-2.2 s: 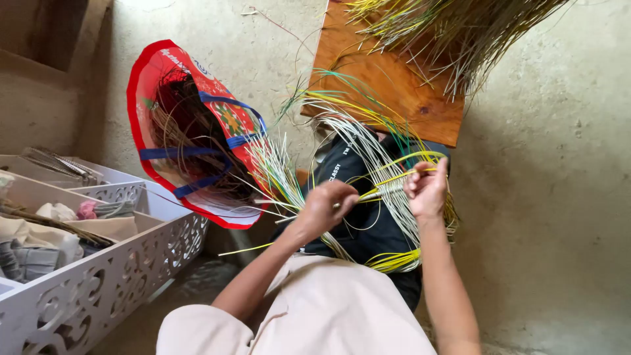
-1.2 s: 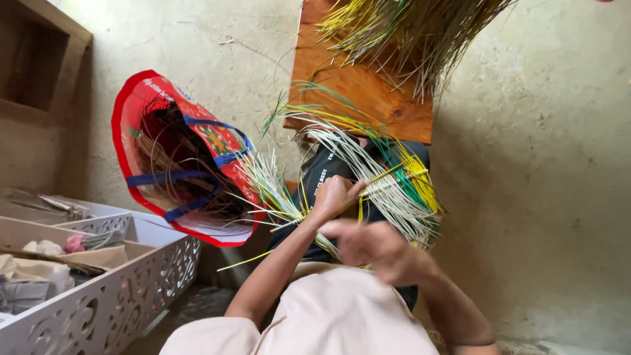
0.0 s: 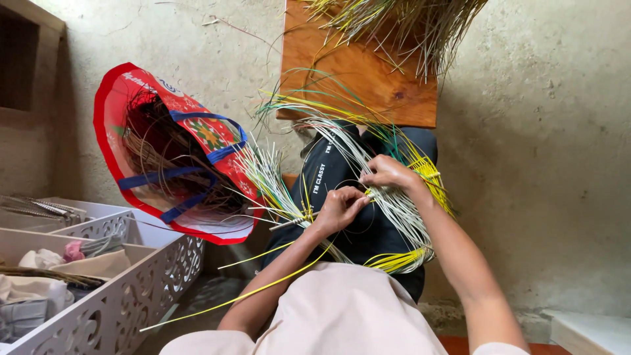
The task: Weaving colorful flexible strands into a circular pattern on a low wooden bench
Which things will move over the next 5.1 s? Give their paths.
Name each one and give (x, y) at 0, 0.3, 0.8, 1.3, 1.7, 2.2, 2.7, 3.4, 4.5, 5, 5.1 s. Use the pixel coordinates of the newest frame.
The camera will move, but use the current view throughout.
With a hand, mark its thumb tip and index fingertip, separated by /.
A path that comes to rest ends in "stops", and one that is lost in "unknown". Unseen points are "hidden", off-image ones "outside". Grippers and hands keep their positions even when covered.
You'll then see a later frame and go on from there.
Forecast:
looped weaving of white, yellow and green strands: (380, 192) (379, 192) (376, 189) (368, 183) (364, 177) (377, 174) (375, 173) (372, 163) (369, 182) (377, 182) (376, 182)
left hand: (367, 201)/(367, 202) (366, 200)/(366, 201) (361, 199)/(361, 201) (312, 228)/(310, 227) (303, 222)/(301, 226) (313, 226)/(317, 228) (327, 218)/(328, 219) (320, 198)/(315, 187) (313, 199)/(322, 193) (305, 186)/(305, 192) (304, 185)/(305, 187)
right hand: (362, 183)/(370, 181) (360, 180)/(366, 177) (363, 177)/(365, 153) (369, 188)/(373, 167) (355, 196)/(356, 181) (329, 229)/(324, 227) (325, 225)/(315, 224) (329, 192)/(335, 196) (300, 204)/(297, 209) (320, 200)/(316, 187) (322, 198)/(317, 187)

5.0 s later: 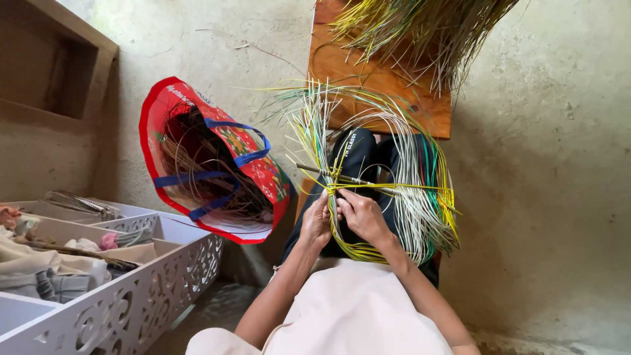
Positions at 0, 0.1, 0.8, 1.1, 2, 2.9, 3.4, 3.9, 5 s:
left hand: (325, 192)/(325, 199) (324, 192)/(324, 194) (327, 194)/(341, 196) (340, 202)/(341, 191) (327, 201)/(334, 203) (329, 205)/(336, 196) (334, 205)/(339, 194) (334, 205)/(334, 195) (335, 205)/(332, 195)
right hand: (339, 202)/(336, 191) (341, 201)/(337, 191) (344, 206)/(336, 204) (349, 197)/(354, 207) (344, 208)/(338, 203) (363, 201)/(372, 209) (399, 190)/(381, 202) (358, 206)/(357, 209) (346, 207)/(349, 218)

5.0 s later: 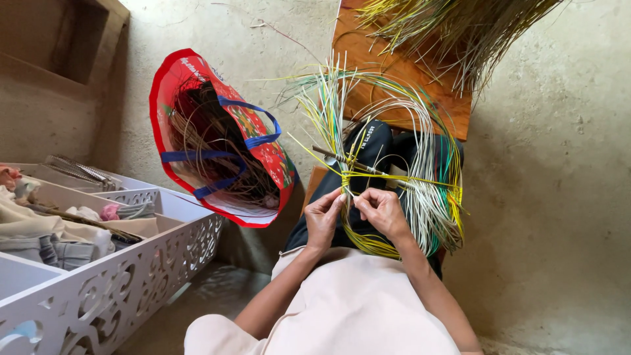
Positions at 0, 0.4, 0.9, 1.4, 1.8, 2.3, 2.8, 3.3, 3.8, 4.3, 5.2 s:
looped weaving of white, yellow and green strands: (404, 182) (403, 182) (402, 182) (403, 183) (402, 184) (402, 185) (409, 185) (420, 189) (416, 188) (407, 180) (402, 179)
left hand: (344, 198)/(342, 188) (344, 197)/(341, 188) (346, 198)/(341, 188) (348, 199)/(342, 188) (349, 201)/(343, 190) (351, 203)/(346, 193) (352, 203)/(346, 193) (353, 211)/(338, 217) (344, 218)/(339, 218) (335, 221)/(336, 219) (414, 133)/(400, 145)
right hand: (355, 201)/(357, 212) (353, 201)/(355, 212) (358, 202)/(359, 212) (350, 198)/(352, 207) (353, 195)/(356, 204) (353, 198)/(356, 210) (350, 193)/(344, 191) (310, 192)/(309, 196) (313, 208)/(321, 208) (284, 200)/(281, 212) (436, 169)/(440, 165)

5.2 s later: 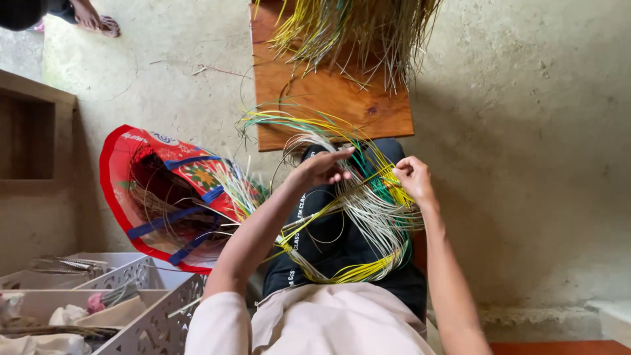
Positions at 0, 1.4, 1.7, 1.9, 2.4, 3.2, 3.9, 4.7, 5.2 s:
looped weaving of white, yellow and green strands: (360, 192) (357, 198) (348, 197) (364, 191) (383, 189) (376, 193) (379, 196) (380, 195) (375, 200)
left hand: (351, 150)/(346, 161) (342, 212)/(336, 210) (337, 215)/(331, 218) (356, 209)/(348, 208) (367, 211)/(366, 206) (366, 215)/(360, 214) (369, 220)/(363, 218) (354, 208)/(347, 202) (372, 202)/(360, 186)
right hand: (394, 170)/(396, 165) (362, 106)/(360, 92) (257, 133)/(236, 109) (367, 135)/(372, 111) (362, 195)/(365, 177) (422, 152)/(425, 140) (397, 163)/(393, 142) (394, 184)/(396, 143) (322, 151)/(339, 123)

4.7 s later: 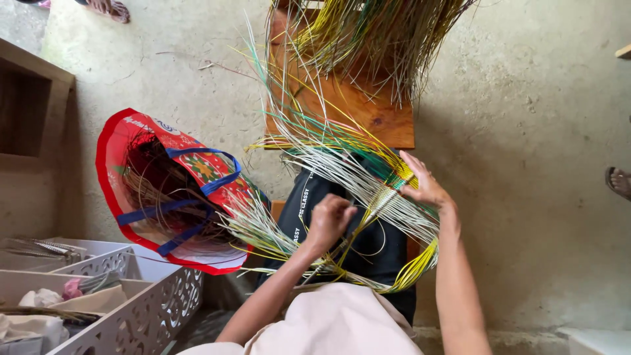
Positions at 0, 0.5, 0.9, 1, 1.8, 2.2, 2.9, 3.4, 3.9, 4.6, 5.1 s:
looped weaving of white, yellow and green strands: (380, 202) (377, 206) (387, 205) (387, 202) (395, 200) (385, 197) (391, 198) (384, 194) stops
left hand: (356, 212)/(350, 206) (374, 207)/(362, 192) (345, 203)/(342, 199) (333, 195)/(333, 180) (203, 99)/(205, 77) (295, 157)/(309, 114) (319, 160)/(345, 125) (304, 140)/(317, 114) (327, 179)/(325, 176) (249, 127)/(215, 118) (386, 168)/(382, 169)
right hand: (395, 192)/(400, 152) (328, 154)/(346, 129) (330, 166)/(339, 138) (338, 163)/(340, 142) (349, 151)/(349, 147) (353, 141)/(368, 111) (325, 198)/(336, 171) (306, 218)/(321, 205) (307, 216)/(311, 214) (309, 209)/(313, 208) (306, 208)/(309, 207)

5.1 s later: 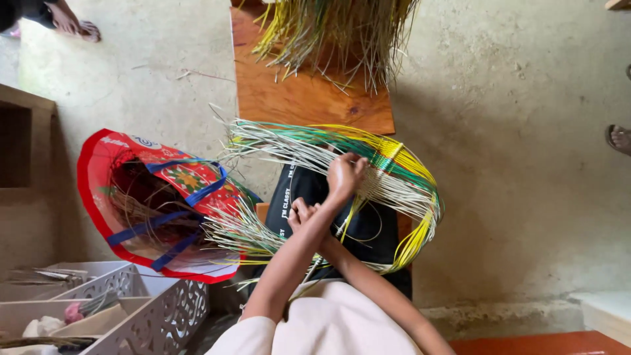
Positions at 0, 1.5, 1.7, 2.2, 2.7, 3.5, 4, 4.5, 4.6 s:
looped weaving of white, yellow and green strands: (367, 185) (371, 190) (374, 191) (378, 195) (377, 197) (378, 188) (367, 173) (366, 177) (363, 169)
left hand: (366, 163)/(363, 164) (313, 183)/(311, 176) (325, 198)/(320, 191) (337, 225)/(332, 218) (325, 156)/(329, 137) (334, 216)/(328, 215) (293, 174)/(301, 174) (290, 156)/(292, 158) (275, 154)/(278, 155)
right hand: (290, 212)/(293, 210) (296, 212)/(296, 209) (307, 211)/(303, 208) (323, 194)/(334, 174) (322, 198)/(327, 191) (330, 201)/(339, 177) (335, 237)/(325, 204) (422, 262)/(364, 219) (417, 247)/(368, 218)

